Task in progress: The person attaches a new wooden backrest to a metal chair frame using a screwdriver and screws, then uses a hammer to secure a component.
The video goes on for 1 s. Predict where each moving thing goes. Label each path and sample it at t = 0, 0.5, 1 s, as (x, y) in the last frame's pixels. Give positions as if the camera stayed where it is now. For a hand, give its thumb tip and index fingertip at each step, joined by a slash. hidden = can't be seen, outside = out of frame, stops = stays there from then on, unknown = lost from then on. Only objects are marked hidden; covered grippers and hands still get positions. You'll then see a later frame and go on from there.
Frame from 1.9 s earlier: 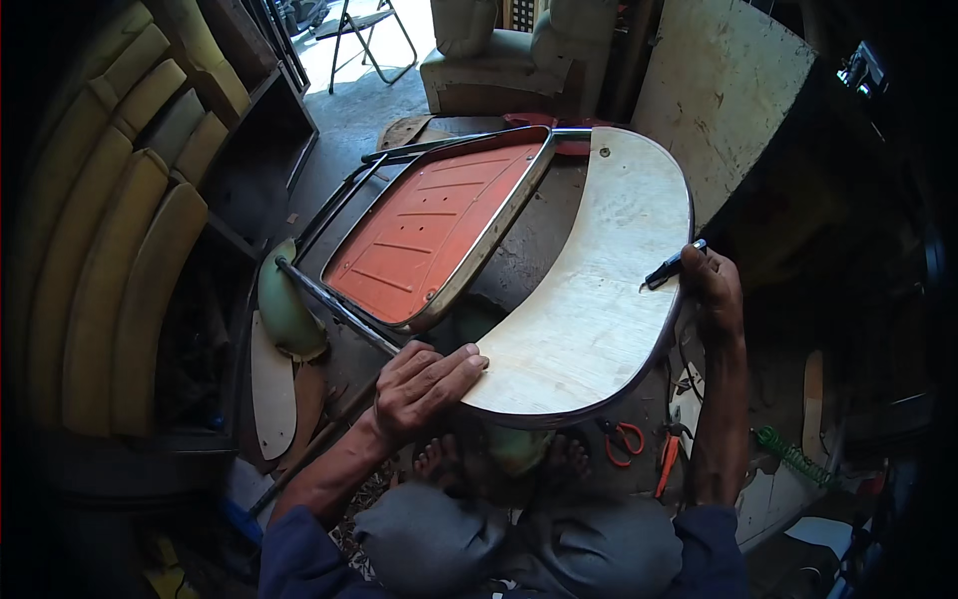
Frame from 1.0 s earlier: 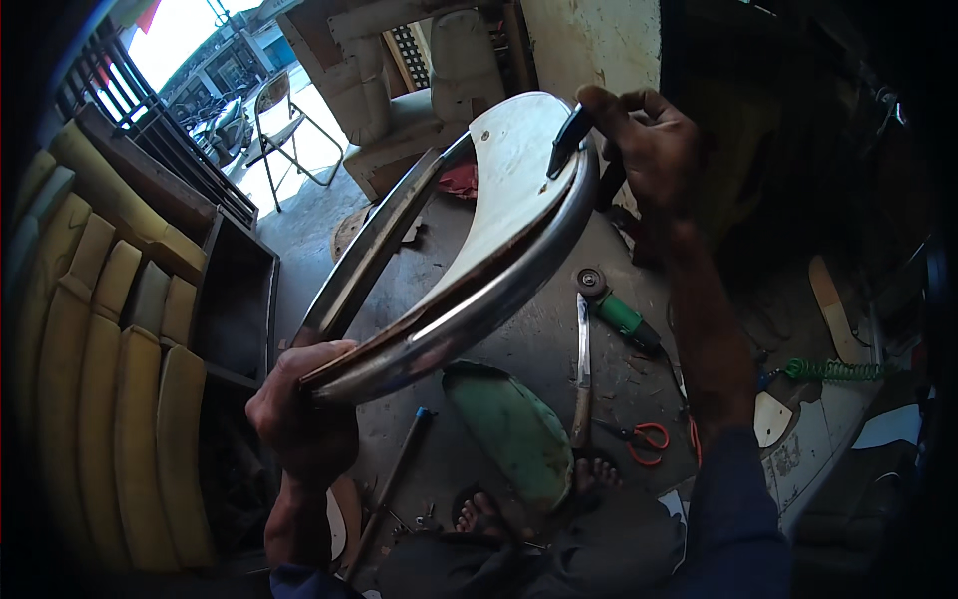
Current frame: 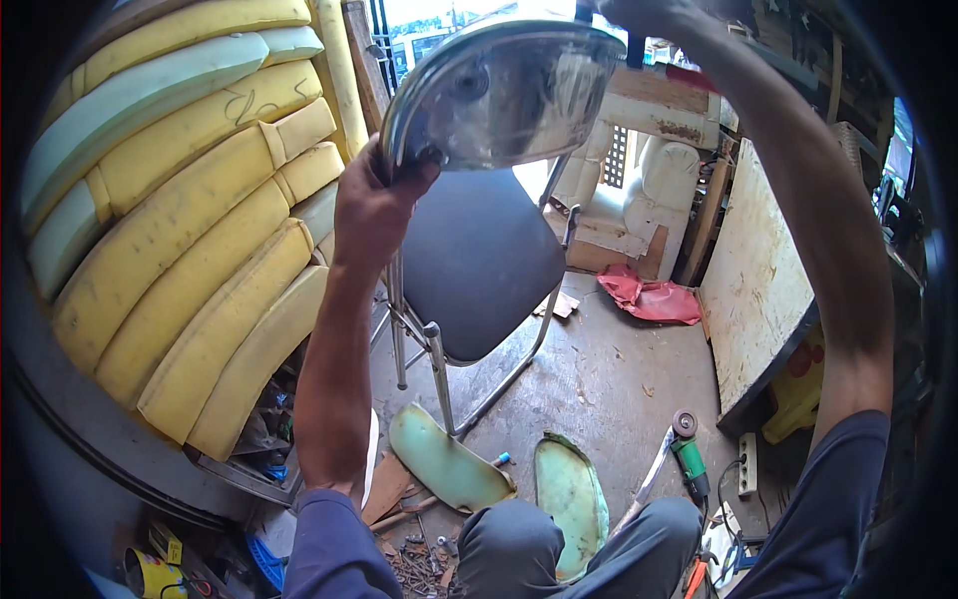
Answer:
metal folding chair with clamped wooden backrest: (472, 240) (436, 263) (470, 269)
left hand: (435, 166)/(423, 158) (424, 234)/(414, 224) (421, 230)/(412, 221)
right hand: (605, 6)/(597, 6) (523, 96)/(521, 99) (585, 152)/(594, 121)

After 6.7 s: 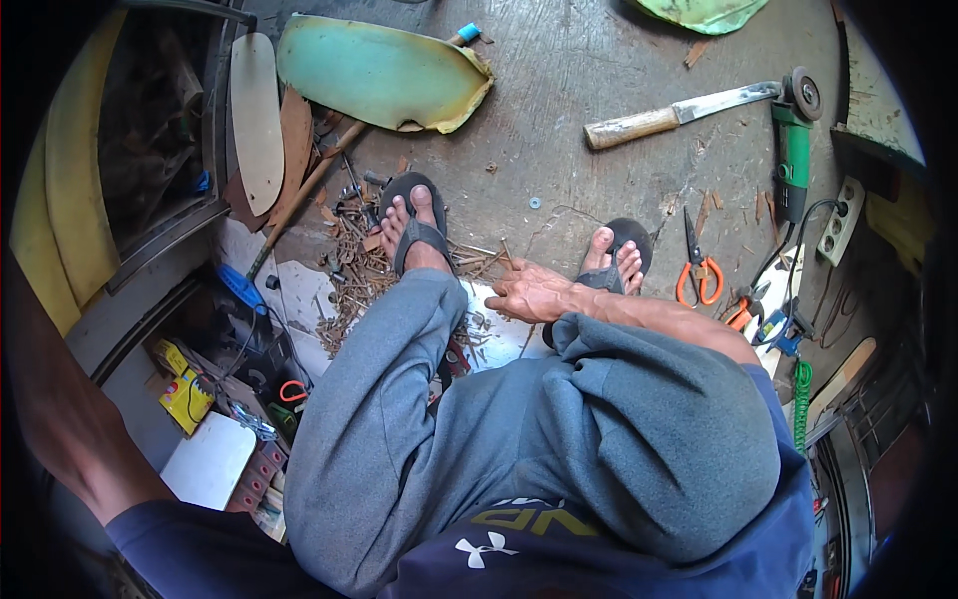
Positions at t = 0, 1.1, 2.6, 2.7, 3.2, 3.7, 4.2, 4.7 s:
yellow-handled screwdriver: hidden hidden (642, 333) (661, 324) (713, 239) (648, 145) (619, 123) (576, 116)
small metal screw: hidden (526, 173) hidden hidden (588, 143) outside outside outside
left hand: (409, 166)/(380, 170) outside (435, 219)/(431, 201) (437, 215)/(433, 199) (585, 147)/(580, 146) outside outside outside
right hand: (509, 308)/(500, 305) (532, 187)/(527, 174) (622, 362)/(626, 359) (633, 352)/(633, 348) (739, 252)/(745, 231) (638, 176)/(663, 113) (617, 181)/(643, 84) (589, 177)/(594, 80)

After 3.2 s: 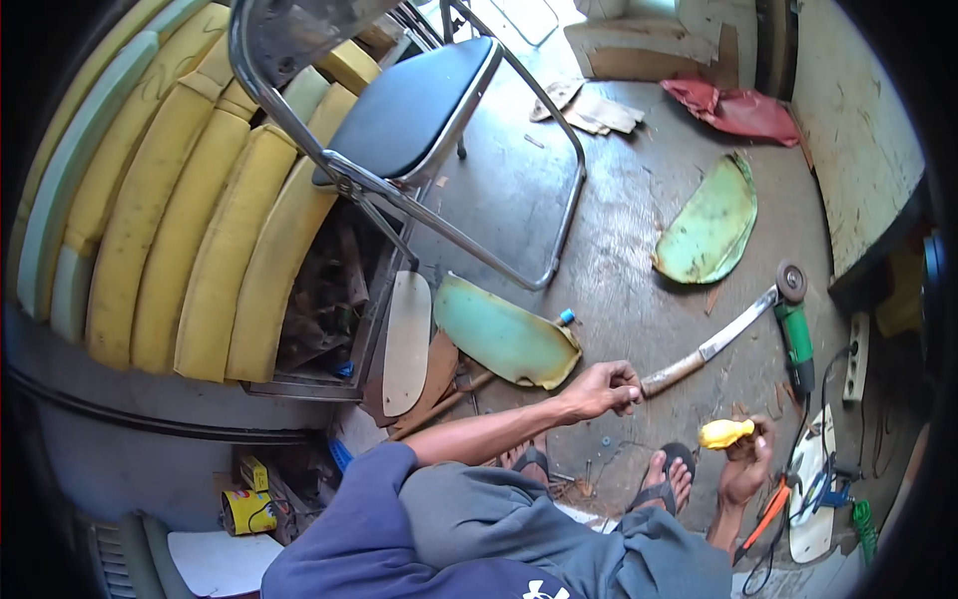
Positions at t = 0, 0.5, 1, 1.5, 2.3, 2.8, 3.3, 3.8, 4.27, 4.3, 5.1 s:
yellow-handled screwdriver: (729, 433) (660, 380) (625, 370) (610, 370) (575, 327) (433, 167) (370, 129) (372, 120) (376, 126) (375, 126) (342, 151)
small metal screw: (638, 389) (557, 292) (542, 270) (534, 272) (470, 231) (308, 95) (279, 82) (273, 75) (279, 78) (279, 78) (267, 83)
left hand: (635, 392)/(633, 392) (550, 289)/(560, 291) (521, 267)/(541, 265) (508, 264)/(538, 261) (303, 77)/(288, 77) (302, 75)/(293, 78) (305, 76)/(291, 79) (312, 76)/(302, 65) (318, 81)/(316, 66) (318, 81)/(316, 67) (316, 72)/(317, 65)
right hand: (749, 434)/(753, 417) (655, 399)/(668, 358) (628, 396)/(631, 351) (615, 396)/(618, 352) (583, 354)/(580, 307) (447, 194)/(450, 152) (367, 152)/(392, 114) (368, 141)/(400, 106) (369, 152)/(402, 102) (369, 151)/(401, 102) (340, 176)/(353, 125)

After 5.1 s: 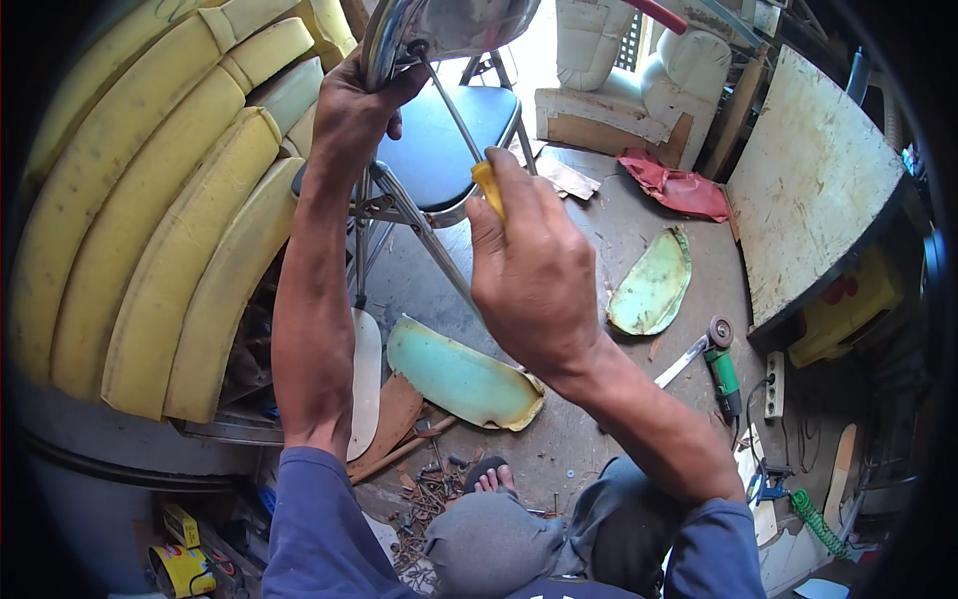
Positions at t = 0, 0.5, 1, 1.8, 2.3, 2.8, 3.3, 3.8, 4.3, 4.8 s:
yellow-handled screwdriver: (484, 174) (481, 169) (499, 151) (500, 155) (511, 150) (503, 152) (505, 154) (500, 147) (502, 152) (511, 142)
left hand: (428, 69)/(418, 60) (436, 71)/(428, 71) (435, 76)/(426, 64) (424, 94)/(423, 65) stops
right hand: (479, 201)/(499, 151) (477, 198)/(502, 154) (506, 170)/(521, 158) (511, 181)/(538, 149) (512, 196)/(520, 185) (524, 176)/(537, 143) (517, 198)/(533, 159) (537, 164)/(511, 175) (511, 199)/(535, 153) (516, 189)/(537, 158)

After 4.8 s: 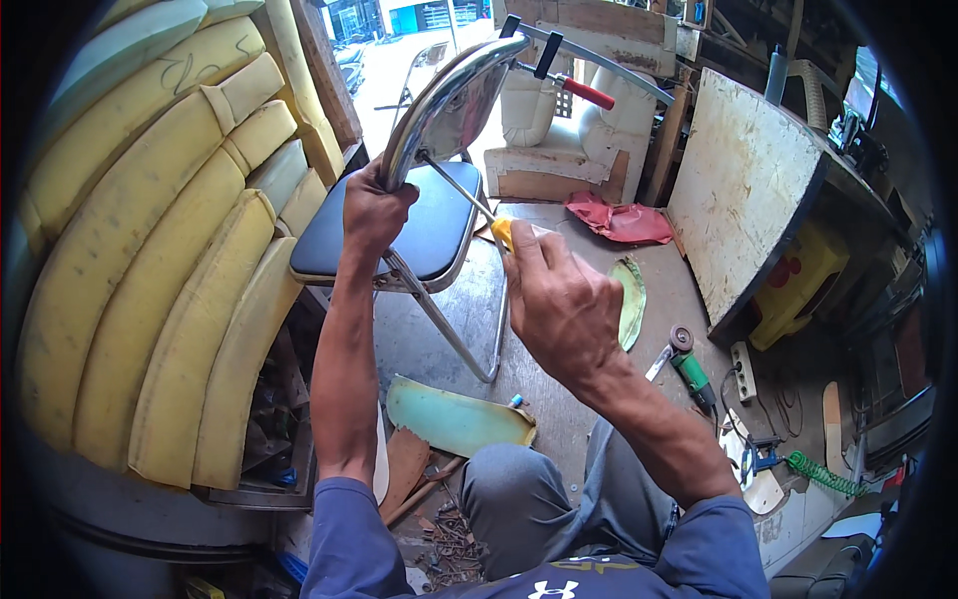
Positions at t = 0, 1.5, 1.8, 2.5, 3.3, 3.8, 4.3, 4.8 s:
left hand: (413, 188)/(417, 159) (413, 188)/(417, 163) (413, 188)/(415, 162) (412, 187)/(414, 162) (413, 187)/(414, 164) (418, 186)/(416, 165) (416, 190)/(415, 167) (415, 192)/(413, 186)
right hand: (508, 261)/(518, 236) (503, 256)/(521, 213) (503, 260)/(518, 222) (510, 242)/(503, 237) (501, 250)/(498, 243) (505, 244)/(497, 249) (500, 242)/(497, 251) (500, 263)/(515, 236)

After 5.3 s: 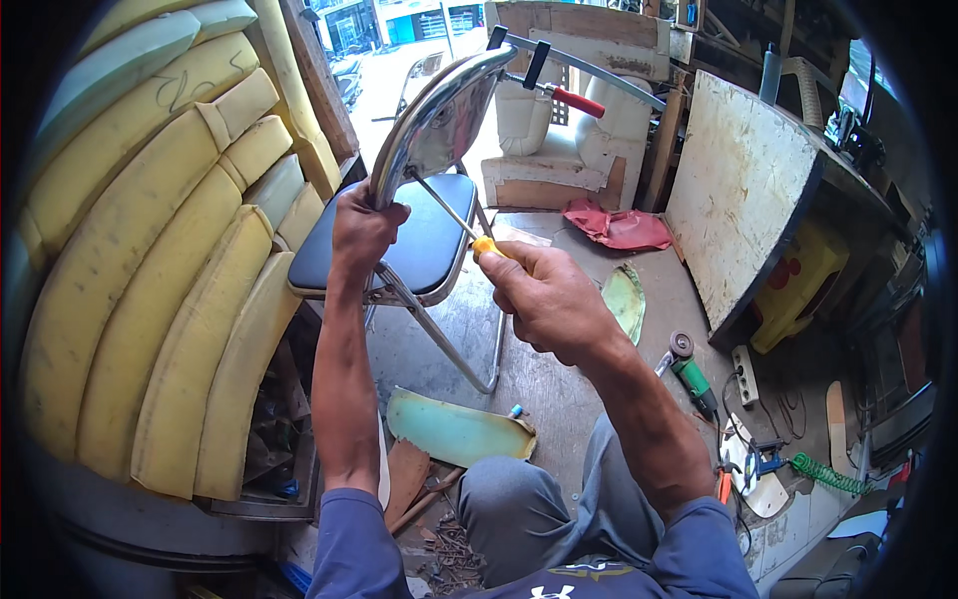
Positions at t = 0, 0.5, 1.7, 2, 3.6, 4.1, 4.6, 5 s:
metal folding chair with clamped wooden backrest: (419, 240) (419, 237) (418, 234) (432, 222) (426, 289) (492, 248) (466, 309) (472, 303)
yellow-handled screwdriver: (484, 247) (483, 247) (497, 248) (623, 351) (714, 405) hidden hidden hidden
left hand: (407, 205)/(404, 200) (408, 203)/(402, 202) (407, 204)/(400, 200) (406, 196)/(386, 169) (123, 328)/(118, 313) (134, 395)/(140, 381) (140, 391)/(152, 354) (225, 431)/(222, 410)
right hand: (488, 263)/(486, 277) (498, 278)/(506, 252) (496, 279)/(504, 288) (626, 372)/(634, 369) (584, 113)/(527, 126) (614, 161)/(566, 192) (665, 322)/(662, 307) (655, 472)/(665, 464)

